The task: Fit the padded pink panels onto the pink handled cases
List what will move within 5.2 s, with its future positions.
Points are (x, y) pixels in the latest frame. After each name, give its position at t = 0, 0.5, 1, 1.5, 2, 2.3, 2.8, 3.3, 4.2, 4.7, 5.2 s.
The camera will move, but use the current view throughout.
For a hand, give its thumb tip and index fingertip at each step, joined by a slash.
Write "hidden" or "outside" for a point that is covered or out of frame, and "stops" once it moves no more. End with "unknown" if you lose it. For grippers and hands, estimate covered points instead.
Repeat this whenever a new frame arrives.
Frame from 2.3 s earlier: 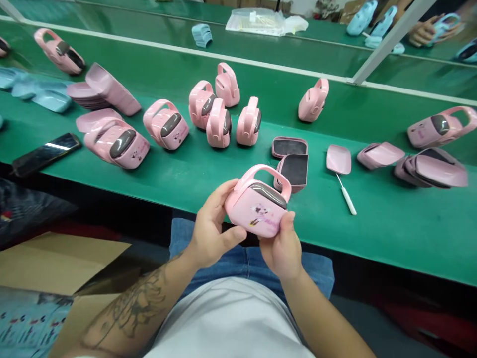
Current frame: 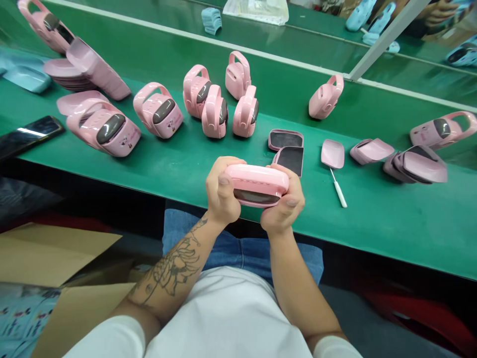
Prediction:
pink handled case: (256, 185) (224, 141) (243, 175) (272, 170) (263, 189) (241, 192) (236, 192) (238, 189) (248, 186) (241, 183) (224, 153)
right hand: (296, 192)/(269, 167) (326, 155)/(268, 143) (301, 164)/(266, 157) (300, 162)/(273, 154) (292, 179)/(286, 158) (246, 216)/(257, 172) (243, 212)/(236, 186) (247, 208)/(236, 182) (248, 201)/(236, 175) (248, 204)/(247, 172) (237, 191)/(263, 149)

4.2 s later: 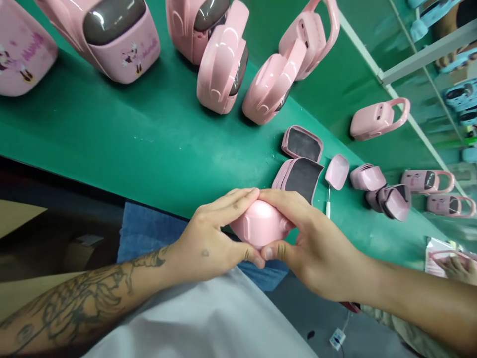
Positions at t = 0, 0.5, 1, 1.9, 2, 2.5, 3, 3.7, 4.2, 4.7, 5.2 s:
pink handled case: (261, 223) (257, 225) hidden outside outside (428, 123) stops
pink handled case: (378, 119) (378, 119) (378, 119) (378, 119) (378, 119) (452, 120) outside (64, 101) (69, 94) stops
pink handled case: (309, 38) (309, 38) (309, 38) (309, 38) (309, 38) (309, 38) (309, 38) (326, 68) (296, 111) (248, 181) (265, 186)
padded pink panel: (302, 179) (302, 179) (302, 179) (302, 179) (302, 179) (302, 179) (302, 179) (302, 179) (302, 179) (302, 179) (322, 183)
left hand: (271, 259)/(269, 190) (252, 253)/(251, 186) (178, 185)/(230, 161) (292, 144)/(296, 141) (291, 139)/(290, 138) (288, 144)/(295, 141) (304, 167)/(320, 118) (91, 126)/(31, 78) (192, 203)/(129, 139) (246, 204)/(256, 157) (253, 197)/(267, 160)
right hand: (256, 243)/(247, 200) (252, 240)/(259, 192) (264, 271)/(312, 195) (371, 85)/(376, 87) (373, 90)/(376, 92) (427, 102)/(426, 105) (476, 44)/(407, 103) (368, 28)/(376, 27) unknown

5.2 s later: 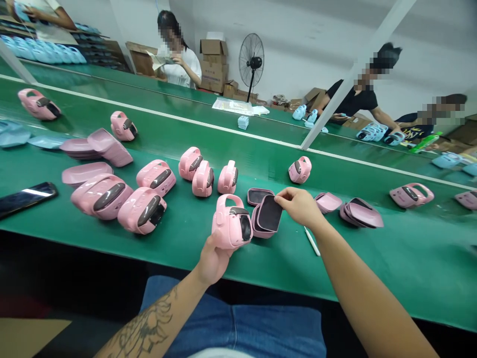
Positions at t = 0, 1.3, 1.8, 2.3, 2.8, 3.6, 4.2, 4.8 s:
pink handled case: (232, 224) (214, 312) (234, 293) (241, 292) (241, 284) (241, 280) (237, 286) (238, 281)
padded pink panel: (269, 214) (237, 315) (248, 296) (256, 297) (254, 289) (252, 285) (247, 297) (248, 289)
left hand: (219, 226)/(232, 211) (212, 254)/(230, 330) (246, 304)/(256, 279) (251, 297)/(258, 271) (255, 291)/(258, 263) (257, 289)/(255, 259) (254, 292)/(247, 259) (254, 282)/(248, 257)
right hand: (277, 198)/(277, 203) (233, 351)/(224, 283) outside/(252, 266) (245, 348)/(259, 260) (246, 326)/(256, 257) (240, 331)/(257, 257) (237, 333)/(250, 270) (236, 328)/(251, 262)

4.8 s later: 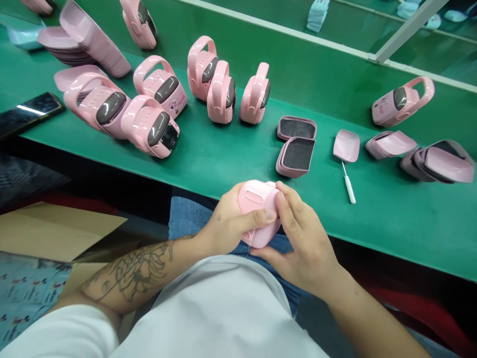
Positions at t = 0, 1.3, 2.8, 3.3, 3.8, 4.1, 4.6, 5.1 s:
pink handled case: (256, 211) hidden (260, 197) (276, 192) hidden hidden (354, 43) outside
padded pink panel: (268, 219) (263, 222) (238, 214) (242, 210) (259, 191) (270, 179) hidden hidden
left hand: (280, 213)/(270, 190) (265, 216)/(268, 182) (209, 147)/(236, 176) (207, 151)/(240, 175) (219, 135)/(272, 142) (240, 101)/(274, 125) (260, 118)/(261, 115) (286, 160)/(286, 150)
right hand: (251, 247)/(279, 193) (288, 215)/(278, 188) (250, 230)/(270, 191) (258, 217)/(270, 180) (272, 174)/(287, 144) (275, 170)/(304, 140) (350, 51)/(358, 54) (309, 125)/(309, 125)

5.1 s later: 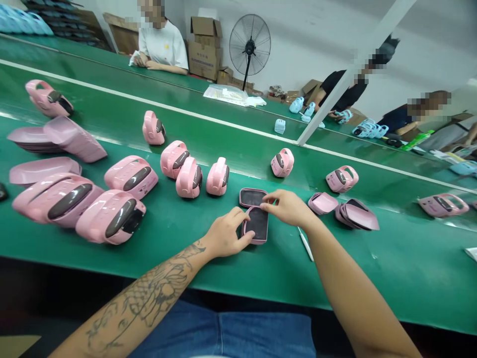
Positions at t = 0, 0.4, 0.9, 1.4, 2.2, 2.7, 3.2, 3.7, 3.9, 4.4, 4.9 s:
pink handled case: (218, 177) (218, 177) (218, 177) (218, 177) (218, 177) (218, 177) (221, 180) (234, 188) (232, 272) (226, 256) (207, 262)
padded pink panel: (256, 224) (257, 228) (256, 229) (256, 227) (251, 248) (274, 272) (300, 259) (348, 257) (313, 245) (279, 261) (269, 283)
left hand: (251, 233)/(250, 223) (249, 230)/(248, 220) (249, 244)/(255, 216) (249, 240)/(253, 213) (239, 223)/(238, 236) (252, 235)/(259, 239) (226, 184)/(230, 157) (237, 199)/(232, 176) (227, 214)/(239, 230) (215, 279)/(194, 228) (218, 312)/(207, 229)
right hand: (264, 199)/(265, 198) (265, 210)/(264, 213) (267, 213)/(263, 210) (260, 232)/(260, 239) (265, 224)/(247, 231) (287, 241)/(257, 237) (312, 240)/(274, 229) (364, 248)/(317, 215) (334, 237)/(294, 207) (301, 252)/(268, 225) (289, 267)/(257, 231)

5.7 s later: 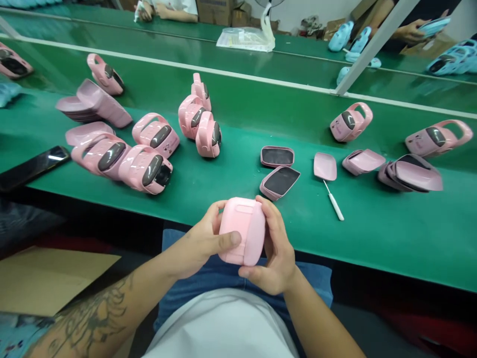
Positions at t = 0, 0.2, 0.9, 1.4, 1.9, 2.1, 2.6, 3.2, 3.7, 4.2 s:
pink handled case: (238, 231) (234, 234) (234, 240) (236, 242) (237, 236) (237, 236) (236, 238) (234, 242) (233, 235) (223, 220)
padded pink panel: (255, 237) (253, 240) (248, 250) (250, 251) (251, 243) (252, 242) (249, 248) (247, 255) (246, 241) (237, 223)
left hand: (243, 232)/(242, 205) (243, 230)/(245, 209) (249, 245)/(241, 207) (253, 247)/(245, 212) (255, 238)/(248, 213) (255, 235)/(248, 214) (256, 243)/(248, 210) (256, 252)/(242, 212) (252, 229)/(247, 209) (233, 231)/(226, 190)
right hand: (238, 268)/(264, 207) (235, 275)/(265, 211) (233, 285)/(254, 220) (233, 284)/(255, 222) (241, 273)/(254, 212) (241, 274)/(254, 212) (234, 286)/(257, 217) (233, 282)/(253, 229) (235, 278)/(251, 209) (249, 257)/(268, 202)

